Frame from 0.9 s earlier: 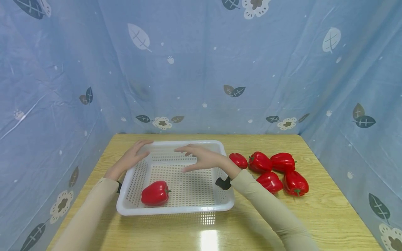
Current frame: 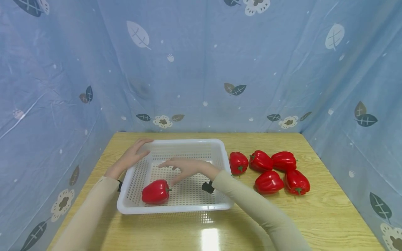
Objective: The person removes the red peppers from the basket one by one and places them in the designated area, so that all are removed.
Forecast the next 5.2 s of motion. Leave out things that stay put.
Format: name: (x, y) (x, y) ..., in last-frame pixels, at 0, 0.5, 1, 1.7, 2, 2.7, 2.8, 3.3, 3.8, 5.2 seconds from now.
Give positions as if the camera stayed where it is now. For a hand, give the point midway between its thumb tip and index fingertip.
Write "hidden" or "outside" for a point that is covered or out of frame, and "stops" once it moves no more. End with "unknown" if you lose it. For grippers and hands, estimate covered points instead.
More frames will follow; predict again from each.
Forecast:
red bell pepper: (156, 192) (156, 192) (156, 192) (155, 192) (156, 187) (163, 180) (165, 178) (177, 171) (189, 167) (222, 160)
right hand: (164, 178) (158, 185) (155, 191) (153, 195) (153, 191) (161, 182) (164, 181) (177, 174) (190, 168) (225, 162)

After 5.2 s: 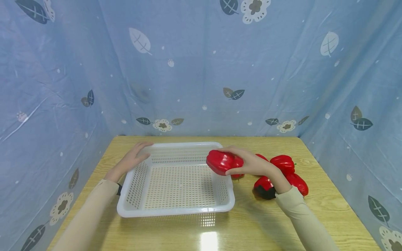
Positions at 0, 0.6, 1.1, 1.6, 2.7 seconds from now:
red bell pepper: (220, 162) (233, 163) (241, 166) (246, 175) (245, 187)
right hand: (224, 164) (236, 164) (246, 167) (250, 176) (245, 187)

